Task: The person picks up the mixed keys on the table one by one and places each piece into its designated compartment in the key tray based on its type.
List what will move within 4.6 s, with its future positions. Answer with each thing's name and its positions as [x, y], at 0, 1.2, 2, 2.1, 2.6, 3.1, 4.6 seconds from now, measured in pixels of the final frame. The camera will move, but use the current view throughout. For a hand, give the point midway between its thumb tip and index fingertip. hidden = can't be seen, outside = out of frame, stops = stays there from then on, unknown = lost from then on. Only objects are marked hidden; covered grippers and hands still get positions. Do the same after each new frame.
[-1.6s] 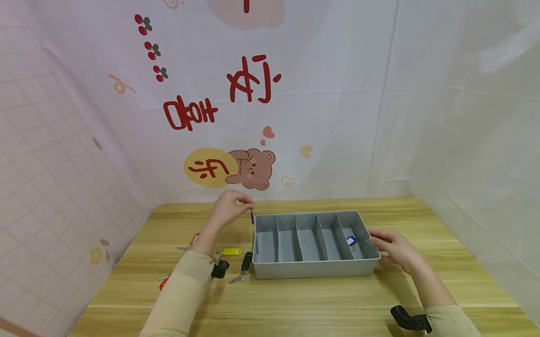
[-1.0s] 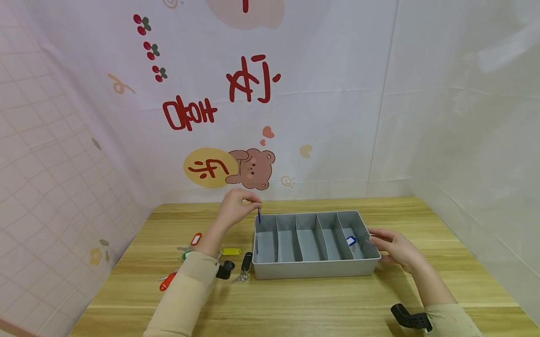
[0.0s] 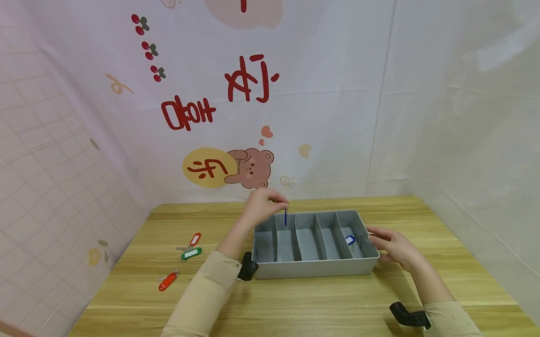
key with blue tag: [286, 217] [322, 228] [343, 230] [345, 230] [350, 232] [354, 234] [354, 248]
left hand: [289, 206] [328, 216] [350, 218] [351, 218] [357, 220] [359, 222] [367, 222]

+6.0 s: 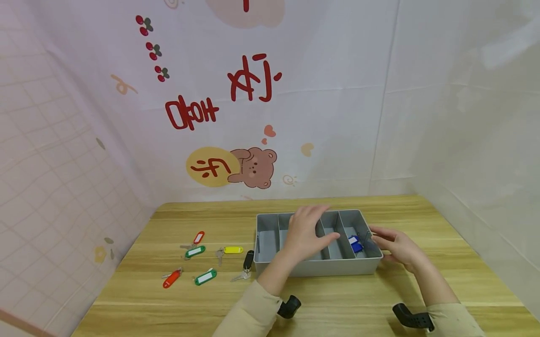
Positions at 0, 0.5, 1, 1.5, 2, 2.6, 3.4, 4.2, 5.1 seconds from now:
left hand: [337, 221] [316, 214] [298, 213] [283, 213] [265, 215] [246, 222] [214, 230] [192, 240] [183, 250]

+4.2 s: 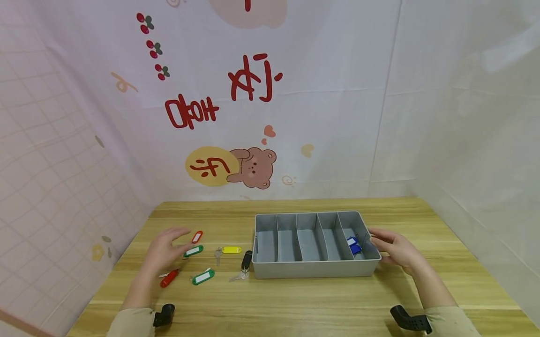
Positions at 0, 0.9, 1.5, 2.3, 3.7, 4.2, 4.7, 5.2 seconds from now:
key with green tag: [193, 251] [193, 251] [193, 251] [192, 252] [193, 251] [195, 246] [196, 243] [203, 240]
left hand: [190, 240] [181, 250] [181, 252] [180, 257] [181, 257] [184, 247] [189, 240] [196, 237]

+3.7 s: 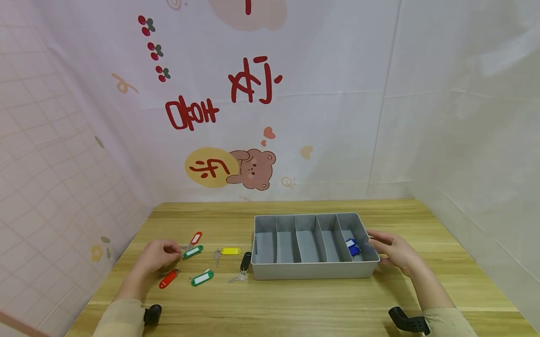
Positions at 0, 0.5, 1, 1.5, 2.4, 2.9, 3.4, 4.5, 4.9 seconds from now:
key with green tag: [192, 252] [195, 246] [195, 244] [202, 241] [223, 240] [236, 240] [248, 238] [281, 235] [294, 234]
left hand: [180, 258] [184, 247] [188, 240] [195, 238] [217, 234] [230, 234] [243, 232] [279, 227] [292, 227]

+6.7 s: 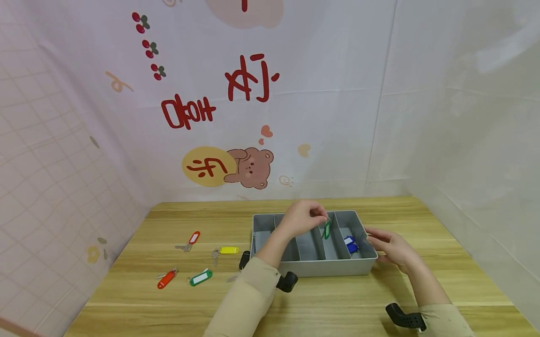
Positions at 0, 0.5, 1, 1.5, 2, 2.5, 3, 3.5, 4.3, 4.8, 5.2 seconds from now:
left hand: [328, 220] [330, 217] [332, 216] [332, 217] [332, 215] [331, 217] [328, 222] [321, 225] [312, 226] [300, 228] [284, 229]

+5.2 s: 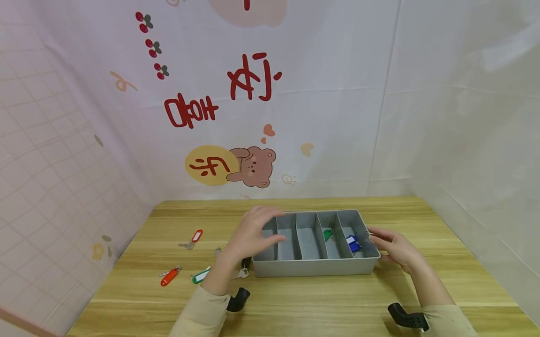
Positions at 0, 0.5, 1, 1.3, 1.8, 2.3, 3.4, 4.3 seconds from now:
left hand: [286, 228] [270, 228] [252, 229] [242, 230] [228, 231] [216, 246] [199, 277] [195, 282]

